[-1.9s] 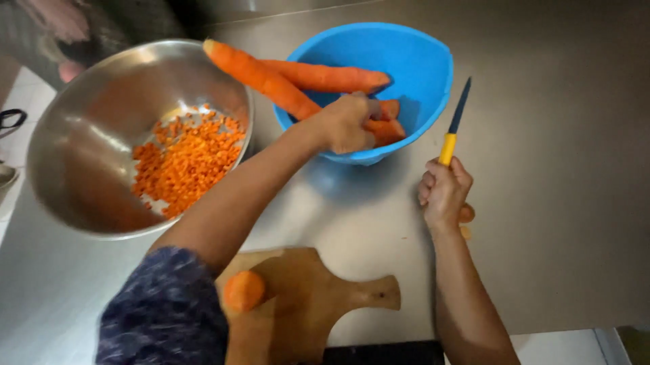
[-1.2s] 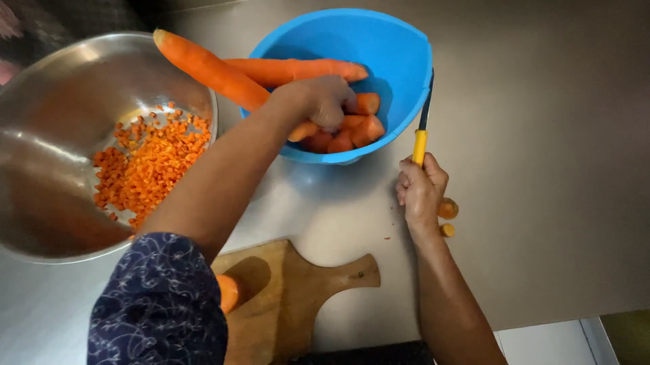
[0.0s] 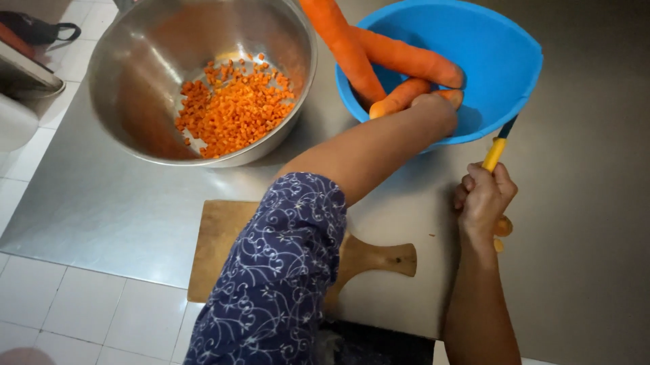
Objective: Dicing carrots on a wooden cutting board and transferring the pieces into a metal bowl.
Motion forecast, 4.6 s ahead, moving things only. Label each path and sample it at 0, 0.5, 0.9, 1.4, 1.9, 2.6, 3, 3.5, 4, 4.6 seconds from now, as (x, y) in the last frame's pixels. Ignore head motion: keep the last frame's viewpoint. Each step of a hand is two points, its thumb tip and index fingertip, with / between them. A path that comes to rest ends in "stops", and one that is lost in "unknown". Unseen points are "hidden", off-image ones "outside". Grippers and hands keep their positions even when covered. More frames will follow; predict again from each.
yellow-handled knife: (500, 143) (502, 143) (501, 146) (494, 212) (365, 248) (363, 264) (380, 259) (387, 261) (322, 307) (359, 299)
narrow carrot chunk: hidden hidden (297, 210) (208, 248) (217, 248) (225, 260) (281, 263) (247, 270) (238, 278) (237, 281)
thick carrot chunk: (266, 240) (266, 240) (266, 240) (266, 240) (266, 240) (266, 240) (310, 247) (316, 247) stops
left hand: (442, 117)/(440, 114) (450, 101)/(459, 86) (278, 198)/(300, 186) (217, 254)/(211, 224) (225, 266)/(217, 254) (246, 273)/(233, 231) (294, 273)/(288, 236) (260, 277)/(251, 252) (234, 270)/(233, 264) (165, 272)/(199, 276)
right hand: (471, 164)/(474, 173) (474, 169)/(484, 184) (472, 170)/(482, 177) (462, 231)/(466, 225) (348, 276)/(353, 275) (349, 291)/(350, 293) (365, 286)/(364, 285) (371, 288)/(370, 276) (318, 340)/(319, 321) (350, 328)/(348, 313)

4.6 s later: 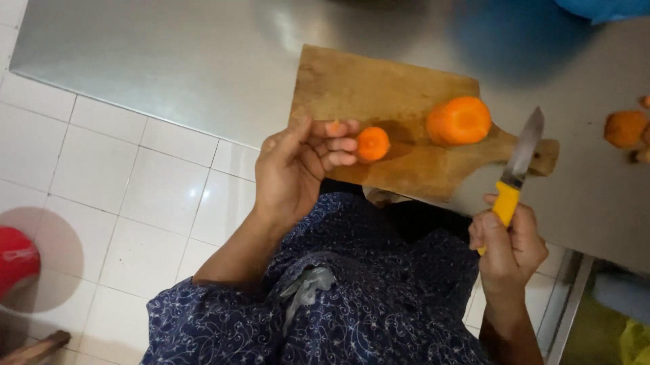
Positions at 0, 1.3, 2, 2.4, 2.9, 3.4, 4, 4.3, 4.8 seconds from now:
yellow-handled knife: (511, 186) (518, 154) (539, 169) (465, 217) (417, 200) (395, 204) stops
left hand: (305, 117)/(345, 129) (266, 76)/(284, 97) outside (371, 90)/(369, 76) (384, 154)/(370, 139) (383, 152)/(366, 142) (382, 153)/(366, 140) stops
right hand: (493, 214)/(487, 200) (496, 183)/(488, 178) (518, 194)/(524, 181) (459, 247)/(460, 226) (416, 231)/(425, 233) (397, 231)/(416, 235) (392, 235)/(413, 243) (392, 235)/(414, 240) (389, 233)/(412, 232)

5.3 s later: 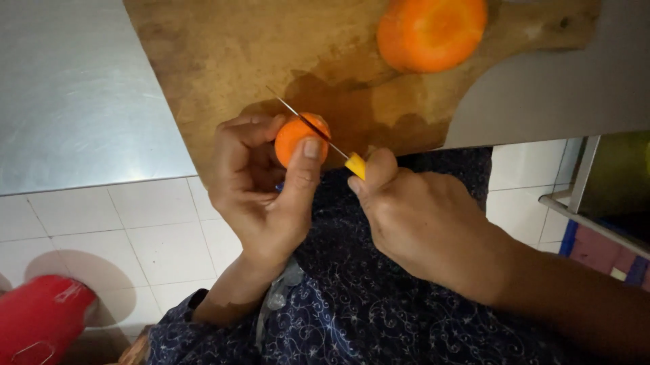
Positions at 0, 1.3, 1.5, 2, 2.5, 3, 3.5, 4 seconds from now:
yellow-handled knife: (347, 158) (368, 177) (365, 174) (358, 161) (355, 149) (372, 158) (370, 178) (352, 152)
left hand: (312, 144)/(286, 129) (308, 148)/(286, 130) (307, 148)/(284, 133) (312, 150)/(290, 137) (315, 150)/(291, 139) (314, 149)/(289, 136) (307, 154)/(289, 141) (308, 156)/(292, 152)
right hand: (357, 192)/(376, 163) (375, 216)/(409, 200) (371, 211)/(407, 200) (363, 199)/(394, 190) (354, 184)/(383, 183) (372, 192)/(399, 185) (370, 216)/(405, 209) (357, 184)/(387, 185)

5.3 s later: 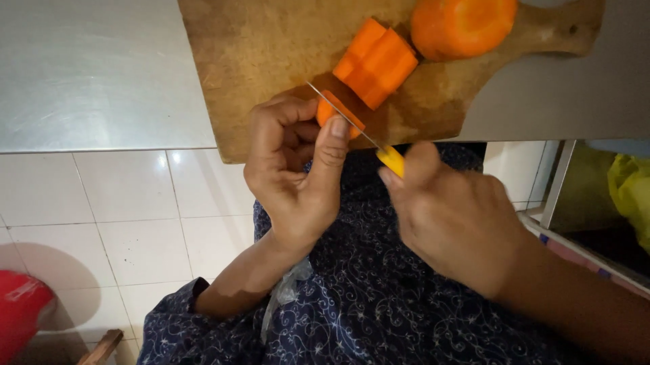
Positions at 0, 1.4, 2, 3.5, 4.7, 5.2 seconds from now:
yellow-handled knife: (380, 148) (388, 157) (369, 143) (393, 163) (369, 150) (360, 140)
narrow carrot chunk: (336, 115) (333, 118) (334, 117) (329, 126) (335, 123) (341, 124)
right hand: (385, 185)/(419, 176) (387, 197)/(421, 188) (374, 182)/(403, 175) (395, 202)/(431, 187) (369, 183)/(401, 178) (362, 167)/(388, 163)

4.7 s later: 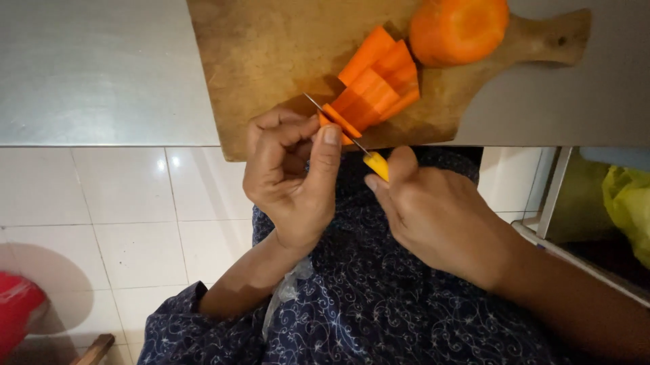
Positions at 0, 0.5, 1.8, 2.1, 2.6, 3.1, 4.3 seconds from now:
narrow carrot chunk: (334, 126) (340, 127) (333, 130) (333, 130) (329, 129) (331, 131) (353, 121)
left hand: (332, 131)/(318, 127) (334, 130)/(321, 125) (330, 135)/(320, 134) (325, 136)/(319, 137) (323, 138)/(318, 138) (325, 138)/(317, 133) (361, 126)/(334, 93)
right hand: (367, 186)/(397, 182) (359, 170)/(385, 167) (382, 197)/(414, 192) (377, 194)/(408, 190) (375, 190)/(402, 186) (373, 187)/(402, 185) (367, 168)/(392, 162)

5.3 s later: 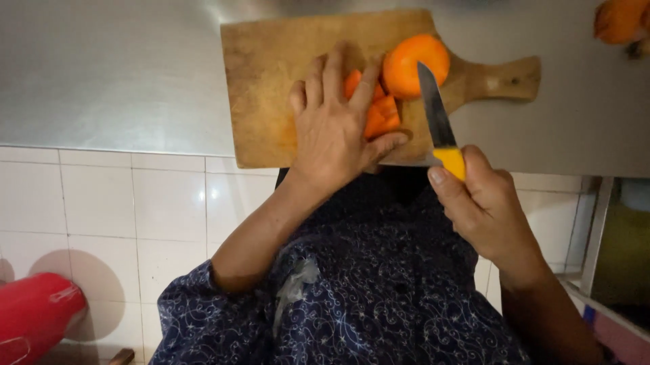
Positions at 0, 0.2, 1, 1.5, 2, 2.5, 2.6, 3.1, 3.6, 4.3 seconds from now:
yellow-handled knife: (446, 149) (469, 150) (506, 145) (597, 106) (605, 75) (610, 79) (610, 82) (498, 138) (385, 177) (399, 163)
thick carrot chunk: (416, 66) (416, 66) (416, 66) (416, 66) (416, 66) (416, 66) (416, 66) (369, 113) (337, 133) (308, 113)
bunch of flat carrot slices: (374, 106) (369, 107) (321, 109) outside outside hidden hidden hidden hidden hidden
left hand: (410, 137)/(376, 57) (385, 110)/(365, 85) (326, 116)/(314, 84) outside outside unknown
right hand: (434, 174)/(453, 189) (457, 175)/(464, 187) (488, 169)/(494, 182) (556, 126)/(550, 140) (573, 94)/(550, 105) (576, 99)/(557, 107) (578, 101)/(556, 109) (486, 162)/(487, 166) (387, 207)/(407, 205) (400, 189)/(417, 190)

